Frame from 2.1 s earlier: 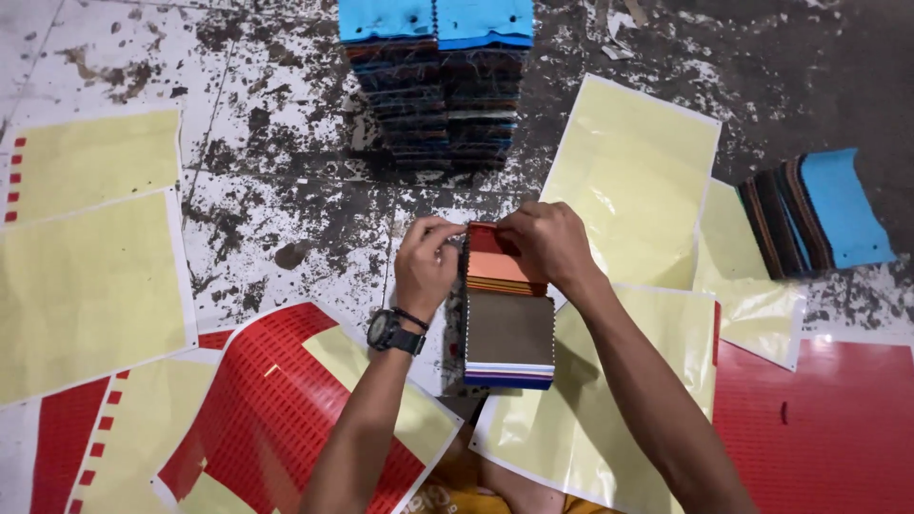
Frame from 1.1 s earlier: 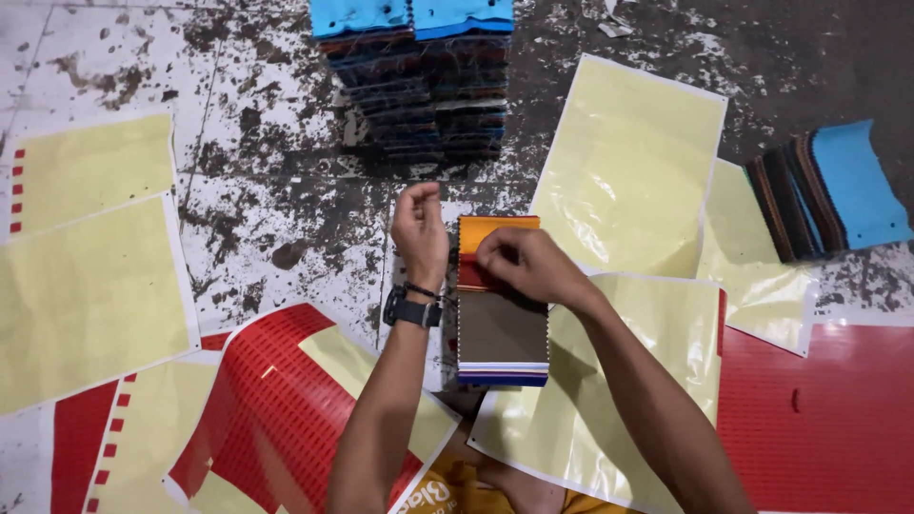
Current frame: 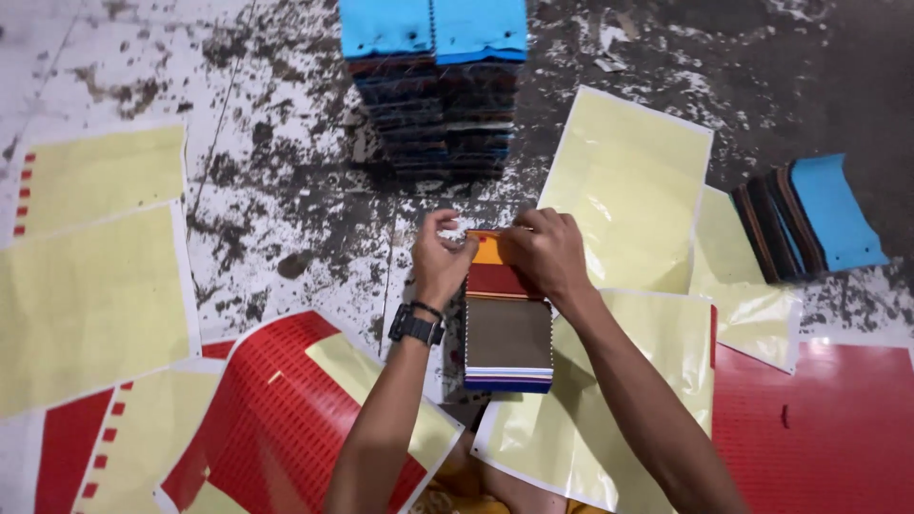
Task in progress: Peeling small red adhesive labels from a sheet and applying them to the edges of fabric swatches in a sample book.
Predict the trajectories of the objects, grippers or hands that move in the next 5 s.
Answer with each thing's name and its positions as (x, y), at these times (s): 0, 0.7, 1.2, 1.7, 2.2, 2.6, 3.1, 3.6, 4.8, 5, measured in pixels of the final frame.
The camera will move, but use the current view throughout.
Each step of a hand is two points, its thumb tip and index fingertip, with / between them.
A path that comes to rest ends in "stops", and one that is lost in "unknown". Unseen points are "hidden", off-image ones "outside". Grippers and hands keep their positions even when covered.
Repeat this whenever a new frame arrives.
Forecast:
yellow backing sheet with a few red labels: (607, 400) (607, 400) (607, 400) (607, 400) (607, 400) (625, 414) (629, 439) (640, 445) (673, 442) (654, 443)
small red label: hidden hidden hidden hidden hidden hidden hidden hidden (727, 399) (701, 387)
small red label: hidden hidden hidden hidden hidden hidden hidden (709, 392) (721, 369) (696, 361)
left hand: (474, 244)/(457, 218) (480, 240)/(499, 240) (466, 234)/(477, 221) (465, 239)/(481, 239) (533, 275)/(543, 252) (714, 381)/(730, 356) (687, 418)/(701, 380) (709, 409)/(713, 390) (726, 404)/(715, 367) (699, 398)/(690, 362)
right hand: (507, 249)/(507, 237) (507, 303)/(497, 259) (509, 255)/(503, 232) (499, 389)/(497, 357) (616, 345)/(631, 312) (734, 375)/(716, 369) (693, 394)/(710, 395) (700, 412)/(712, 404) (736, 405)/(734, 393) (698, 391)/(707, 392)

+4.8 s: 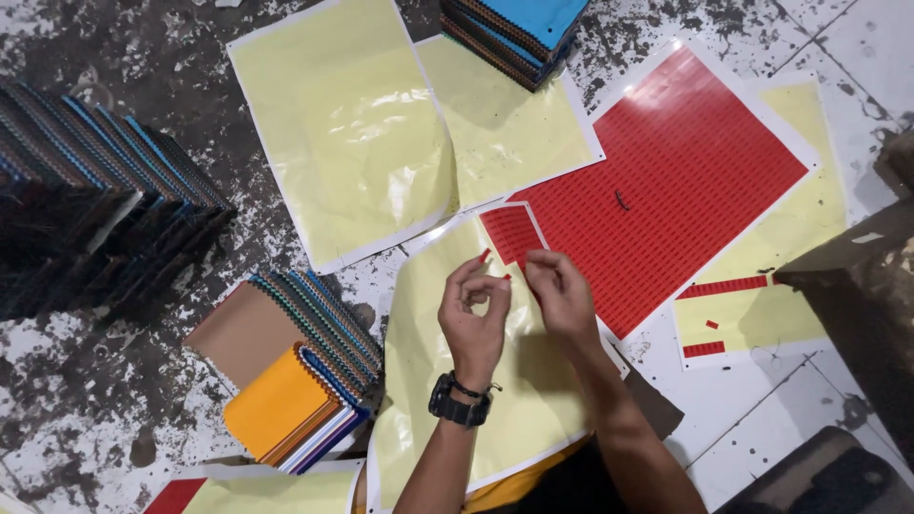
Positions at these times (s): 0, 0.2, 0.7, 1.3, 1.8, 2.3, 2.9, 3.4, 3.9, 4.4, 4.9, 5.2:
yellow backing sheet with a few red labels: (486, 357) (489, 356) (493, 356) (488, 355) (489, 354) (486, 354) (486, 354) (487, 357) (489, 353) (479, 349) (472, 342) (472, 342)
small red label: hidden hidden hidden hidden hidden (490, 264) (464, 259) (454, 274) (448, 278) (437, 293) (309, 353) (232, 439)
small red label: hidden hidden hidden (504, 271) (483, 268) (476, 252) (447, 246) (441, 262) (436, 266) (423, 283) (286, 340) (186, 440)
small red label: (507, 277) (492, 276) (477, 265) (473, 245) (458, 245) (457, 233) hidden hidden hidden hidden hidden hidden
small red label: (486, 254) (472, 257) (466, 251) (471, 237) (458, 237) (444, 229) (415, 231) (408, 246) (405, 254) (392, 272) (263, 343) (173, 420)
small red label: hidden hidden hidden hidden hidden hidden hidden (444, 317) (435, 323) (423, 341) (325, 426) hidden
left hand: (508, 283)/(481, 256) (496, 288)/(470, 261) (485, 289)/(462, 257) (504, 281)/(468, 243) (485, 272)/(455, 244) (494, 271)/(453, 238) (430, 253)/(414, 234) (416, 274)/(408, 253) (408, 283)/(404, 263) (393, 300)/(396, 278) (267, 389)/(282, 349) (180, 466)/(235, 427)
right hand: (527, 268)/(528, 250) (507, 269)/(521, 256) (507, 265)/(518, 257) (507, 287)/(510, 269) (497, 260)/(506, 253) (513, 260)/(519, 241) (480, 282)/(486, 276) (493, 251)/(507, 241) (497, 250)/(508, 239) (501, 246)/(513, 239) (369, 391)/(371, 360) (250, 434)/(238, 432)

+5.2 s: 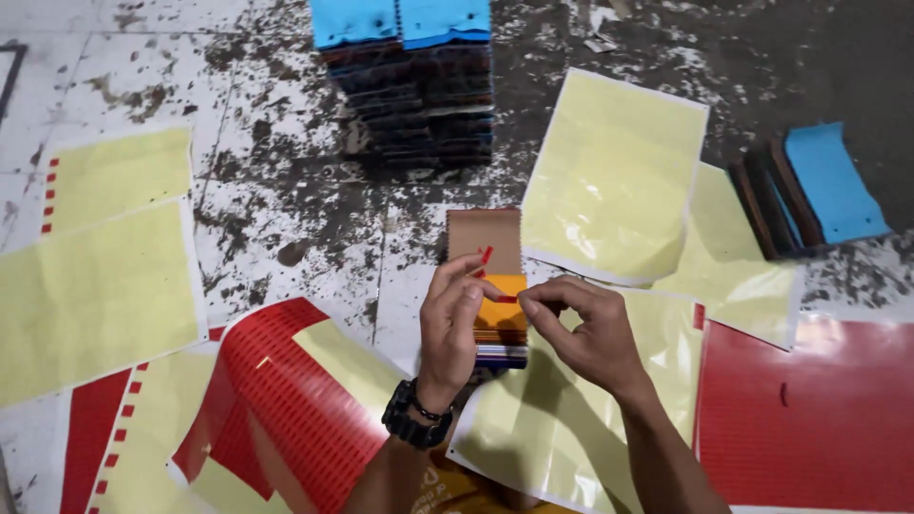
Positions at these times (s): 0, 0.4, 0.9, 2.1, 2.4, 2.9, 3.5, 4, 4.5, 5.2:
small red label: (507, 298) (477, 280) (453, 218) (456, 215) hidden hidden hidden hidden hidden hidden
small red label: (480, 273) hidden hidden hidden (442, 216) (459, 218) (457, 217) hidden hidden hidden
small red label: hidden hidden hidden hidden hidden hidden hidden (435, 210) (454, 224) (465, 220)
small red label: (487, 254) (445, 240) hidden hidden hidden hidden hidden hidden hidden hidden
left hand: (475, 284)/(501, 293) (442, 273)/(474, 280) (424, 242)/(432, 232) (425, 233)/(431, 202) (431, 233)/(439, 200) (428, 231)/(434, 201) (440, 231)/(451, 224) (416, 227)/(425, 195) (435, 227)/(444, 200) (441, 231)/(457, 221)
right hand: (522, 305)/(520, 297) (494, 287)/(490, 286) (461, 222)/(465, 222) (466, 219)/(476, 222) (461, 233)/(458, 220) (464, 223)/(465, 220) (484, 227)/(473, 203) (481, 237)/(482, 235) (469, 227)/(469, 226) (478, 226)/(479, 203)

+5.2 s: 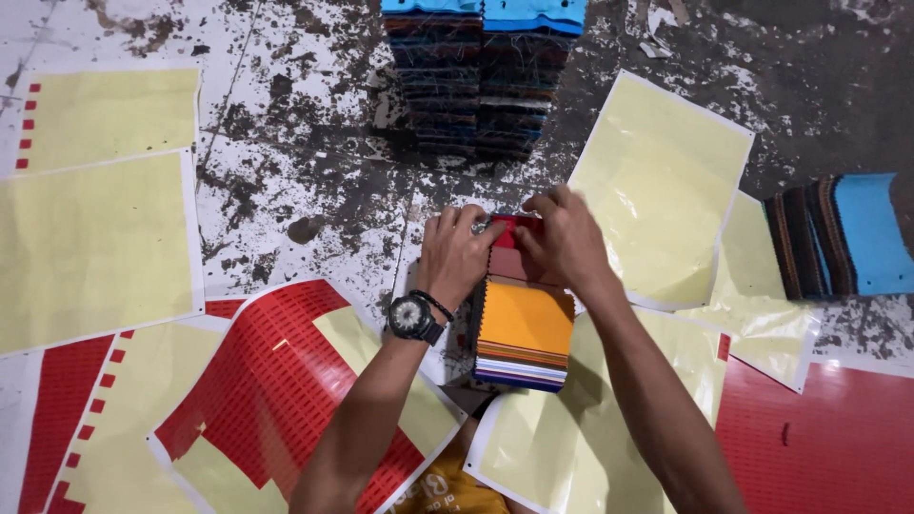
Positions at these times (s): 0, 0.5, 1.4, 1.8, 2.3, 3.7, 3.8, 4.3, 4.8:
small red label: hidden (462, 214) (509, 226) (507, 229) hidden hidden hidden hidden hidden
left hand: (482, 236)/(500, 227) (456, 227)/(474, 204) (463, 236)/(484, 227) (481, 236)/(502, 230) (468, 235)/(491, 219) (472, 222)/(473, 206) (478, 227)/(475, 206) (501, 230)/(489, 205) (477, 210)/(482, 201)
right hand: (521, 235)/(525, 210) (525, 242)/(531, 241) (517, 232)/(514, 232) (513, 234)/(513, 230) (524, 220)/(533, 232) (512, 233)/(510, 230) (513, 229)/(512, 227) (528, 238)/(526, 214) (524, 288)/(524, 280)

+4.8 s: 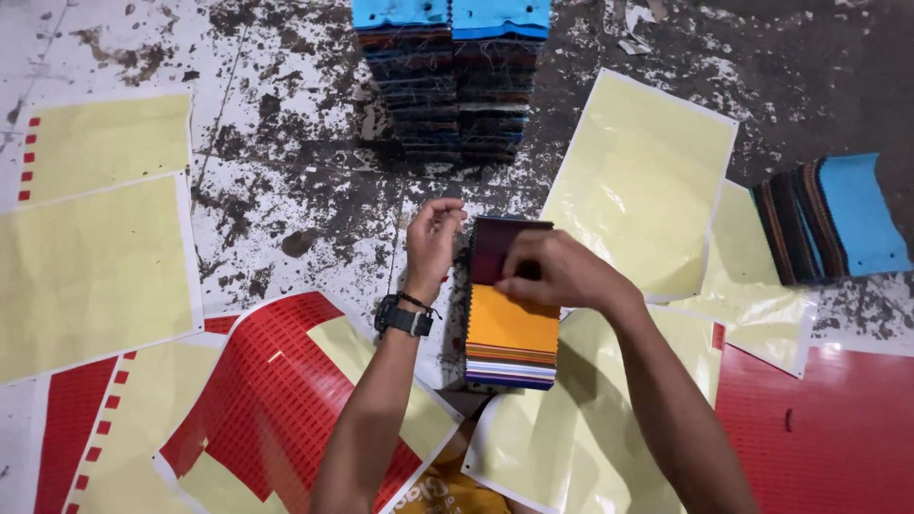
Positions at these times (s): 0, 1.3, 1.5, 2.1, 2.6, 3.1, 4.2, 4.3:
left hand: (457, 214)/(462, 204) (483, 232)/(474, 208) (482, 234)/(473, 209) (479, 219)/(481, 208) (482, 214)/(504, 223) (481, 216)/(496, 214) (483, 214)/(505, 238) (482, 209)/(504, 212)
right hand: (505, 286)/(506, 279) (498, 240)/(497, 237) (520, 240)/(517, 215) (526, 230)/(534, 238) (510, 291)/(498, 239) (515, 251)/(508, 224) (499, 364)/(488, 323) (495, 390)/(491, 316)

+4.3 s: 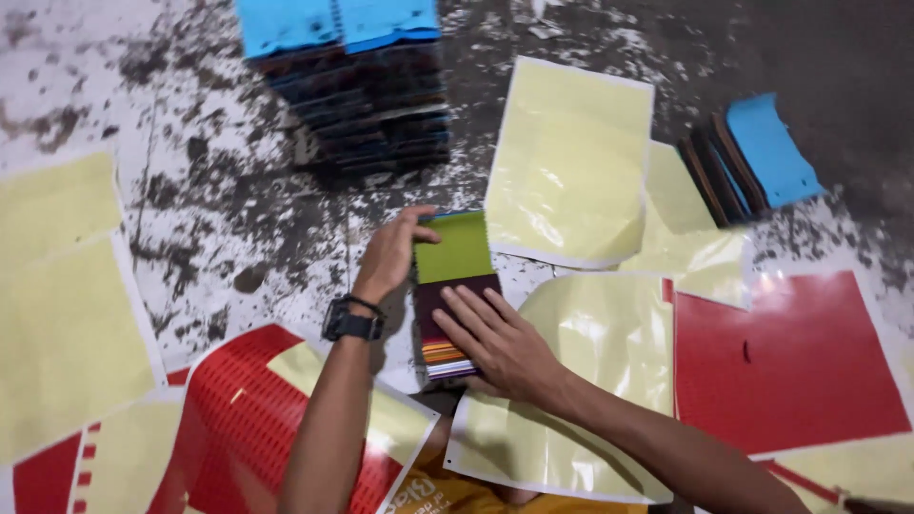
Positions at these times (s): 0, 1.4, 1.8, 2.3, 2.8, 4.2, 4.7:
yellow backing sheet with a few red labels: (571, 385) (602, 406) (627, 403) (606, 404) (602, 404) (591, 409) (576, 399)
small red label: hidden (664, 322) (670, 322) (663, 310) (659, 306) (641, 276) (635, 272)
small red label: hidden hidden hidden hidden hidden (658, 311) (650, 291)
left hand: (410, 212)/(436, 210) (663, 334)/(671, 321) (675, 328)/(667, 322) (661, 315)/(660, 310) (659, 319)/(659, 308) (657, 315)/(640, 275) (654, 318)/(634, 271)
right hand: (458, 383)/(436, 312) (653, 326)/(667, 326) (685, 336)/(671, 324) (651, 321)/(659, 320) (656, 321)/(665, 318) (663, 303)/(670, 305) (665, 309)/(669, 304)

